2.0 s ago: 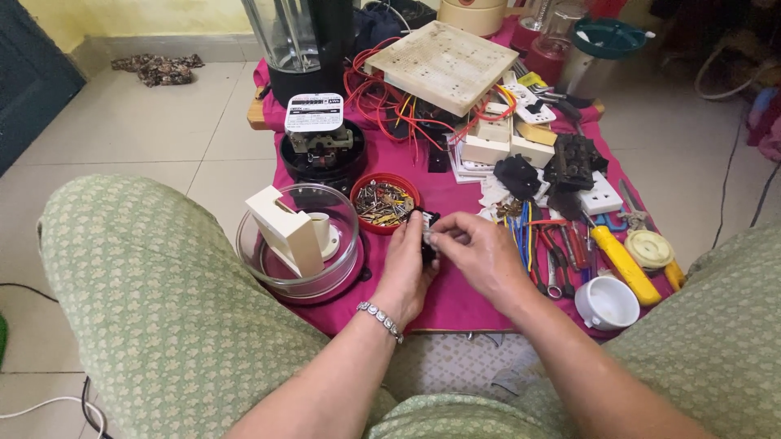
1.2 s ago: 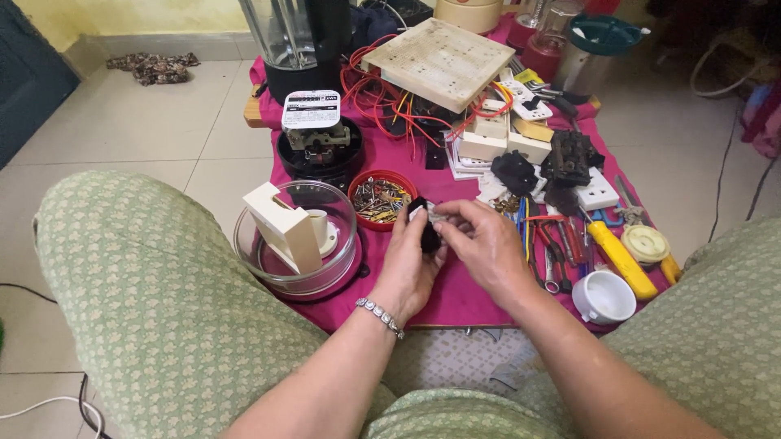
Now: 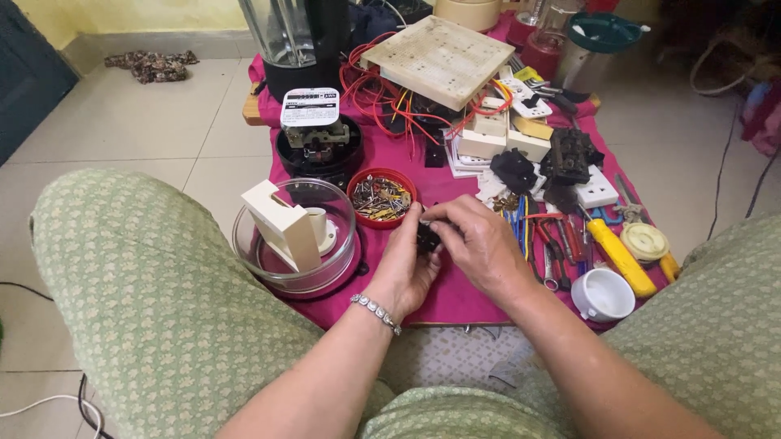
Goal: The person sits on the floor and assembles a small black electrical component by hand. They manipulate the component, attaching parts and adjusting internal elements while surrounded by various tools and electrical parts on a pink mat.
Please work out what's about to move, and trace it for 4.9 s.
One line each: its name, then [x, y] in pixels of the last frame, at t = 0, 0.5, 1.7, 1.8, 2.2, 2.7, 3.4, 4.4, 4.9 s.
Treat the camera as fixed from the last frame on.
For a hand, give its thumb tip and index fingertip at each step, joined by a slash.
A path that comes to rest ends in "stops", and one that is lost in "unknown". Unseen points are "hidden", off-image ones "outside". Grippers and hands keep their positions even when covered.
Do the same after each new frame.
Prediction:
small black circuit breaker with white label: [427, 235] [424, 230] [424, 231] [418, 227] [428, 233] [428, 221] [434, 236] [428, 216] [445, 217]
small gray cleaning wad: [427, 223] [431, 223] [432, 220] [431, 224] [431, 221] [445, 213] [444, 216] [439, 219] [473, 202]
left hand: [415, 194]/[416, 219] [409, 196]/[414, 222] [410, 197]/[414, 222] [402, 197]/[408, 223] [412, 196]/[412, 219] [405, 188]/[424, 218] [425, 211]/[433, 232] [415, 201]/[424, 216] [423, 203]/[439, 221]
right hand: [433, 228]/[424, 219] [441, 227]/[431, 221] [443, 225]/[432, 218] [442, 228]/[432, 223] [438, 227]/[428, 221] [454, 218]/[448, 207] [452, 221]/[447, 211] [446, 226]/[442, 217] [477, 205]/[473, 194]

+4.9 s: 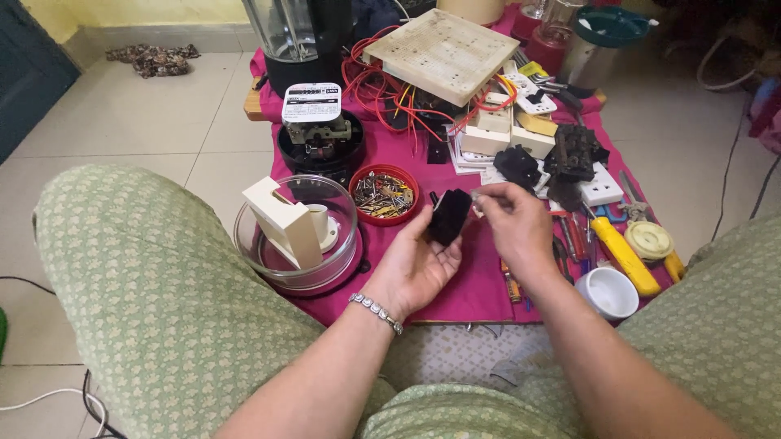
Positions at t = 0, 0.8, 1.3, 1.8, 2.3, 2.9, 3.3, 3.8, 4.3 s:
small black circuit breaker with white label: [449, 216] [434, 216] [438, 228] [449, 230] [450, 231] [441, 227] [439, 226] [447, 228] [447, 232]
small gray cleaning wad: [477, 201] [434, 226] [451, 219] [462, 212] [468, 209] [455, 211] [455, 212] [466, 207] hidden
left hand: [427, 202]/[443, 220] [422, 203]/[431, 215] [442, 214]/[431, 210] [454, 223]/[441, 212] [459, 235]/[439, 213] [454, 245]/[451, 209] [451, 245]/[447, 208] [456, 250]/[451, 213] [453, 249]/[455, 214]
right hand: [481, 204]/[477, 194] [440, 231]/[436, 220] [456, 227]/[454, 215] [467, 221]/[466, 210] [469, 214]/[469, 205] [460, 215]/[458, 206] [464, 219]/[460, 210] [467, 210]/[464, 203] [459, 221]/[457, 209]

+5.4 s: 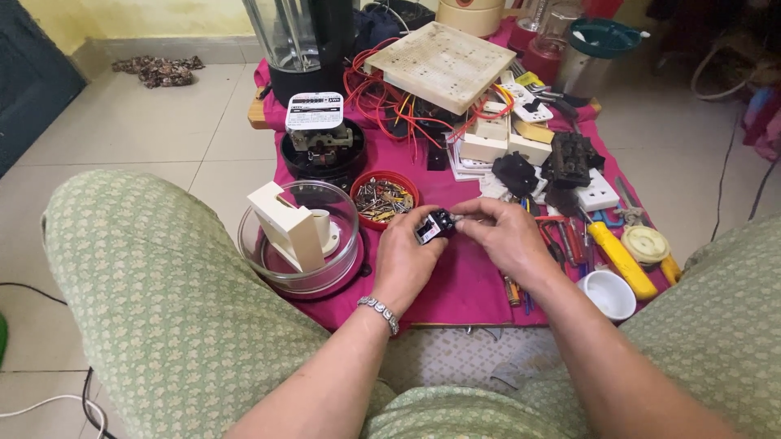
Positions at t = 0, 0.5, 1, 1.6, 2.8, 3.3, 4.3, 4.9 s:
left hand: [445, 245]/[438, 210] [445, 247]/[441, 211] [445, 246]/[440, 211] [446, 248]/[442, 214] [452, 252]/[454, 215] [453, 252]/[455, 217] [454, 252]/[455, 215] [449, 249]/[444, 215]

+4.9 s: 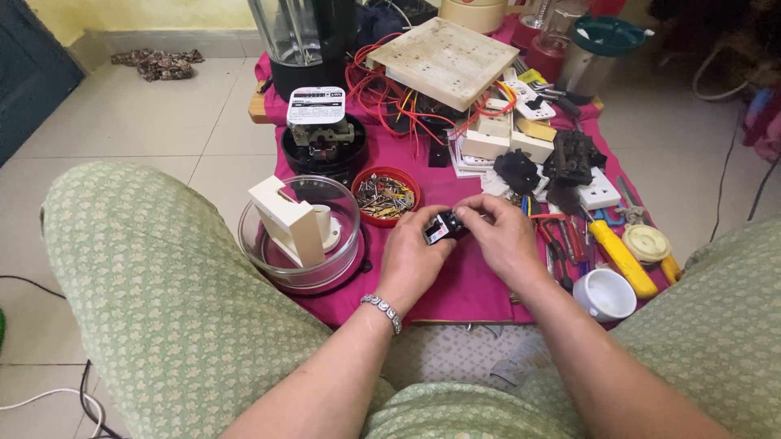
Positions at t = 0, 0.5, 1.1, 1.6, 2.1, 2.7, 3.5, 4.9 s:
left hand: [452, 246]/[448, 212] [444, 236]/[431, 207] [456, 234]/[439, 216] [437, 237]/[440, 204] [444, 242]/[451, 210] [442, 244]/[447, 212] [452, 244]/[450, 211] [449, 245]/[453, 214]

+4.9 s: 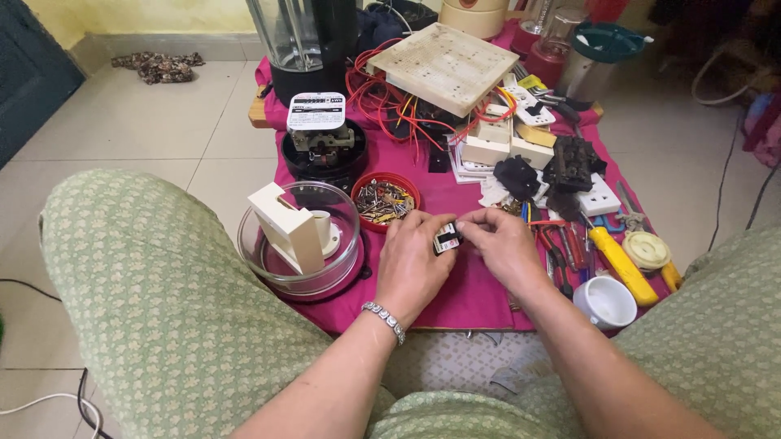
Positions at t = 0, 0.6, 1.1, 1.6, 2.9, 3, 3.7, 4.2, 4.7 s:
small black circuit breaker with white label: [447, 238] [442, 234] [446, 236] [444, 234] [445, 237] [445, 236] [429, 224] [430, 232] [433, 224]
small gray cleaning wad: [459, 226] hidden hidden [456, 221] hidden hidden [464, 206] [441, 213] [455, 209]
left hand: [449, 252]/[454, 220] [450, 249]/[445, 210] [453, 251]/[453, 216] [452, 248]/[447, 213] [455, 251]/[448, 212] [456, 251]/[450, 212] [446, 239]/[429, 204] [446, 249]/[439, 210] [450, 243]/[436, 207]
right hand: [462, 228]/[461, 223] [460, 229]/[454, 219] [463, 227]/[459, 222] [463, 223]/[460, 216] [461, 225]/[457, 219] [462, 224]/[457, 218] [468, 203]/[465, 197] [448, 220]/[444, 210] [460, 210]/[456, 204]

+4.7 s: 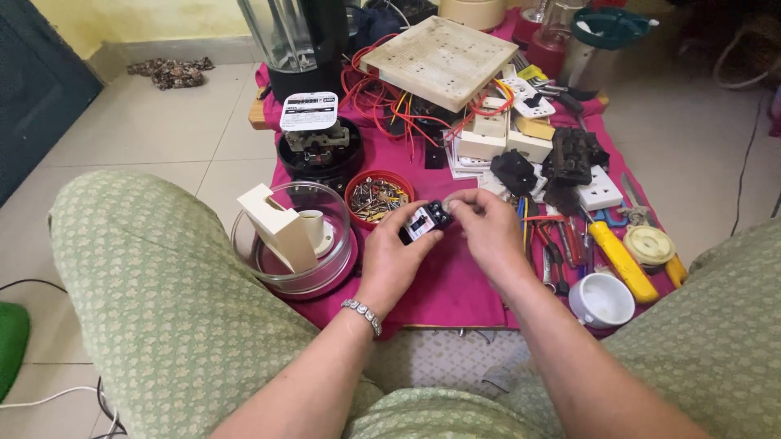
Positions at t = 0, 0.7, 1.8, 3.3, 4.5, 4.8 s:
small black circuit breaker with white label: [425, 222] [426, 221] [416, 218] [427, 234] [409, 203] [407, 199]
small gray cleaning wad: [448, 206] [461, 199] [437, 207] [428, 210] hidden hidden
left hand: [441, 240]/[427, 204] [442, 242]/[431, 205] [434, 234]/[420, 204] [418, 209]/[429, 213] [407, 208]/[400, 205] [418, 215]/[401, 203]
right hand: [452, 206]/[449, 201] [466, 199]/[461, 195] [444, 211]/[439, 204] [435, 222]/[431, 214] [434, 213]/[433, 222] [422, 222]/[428, 226]

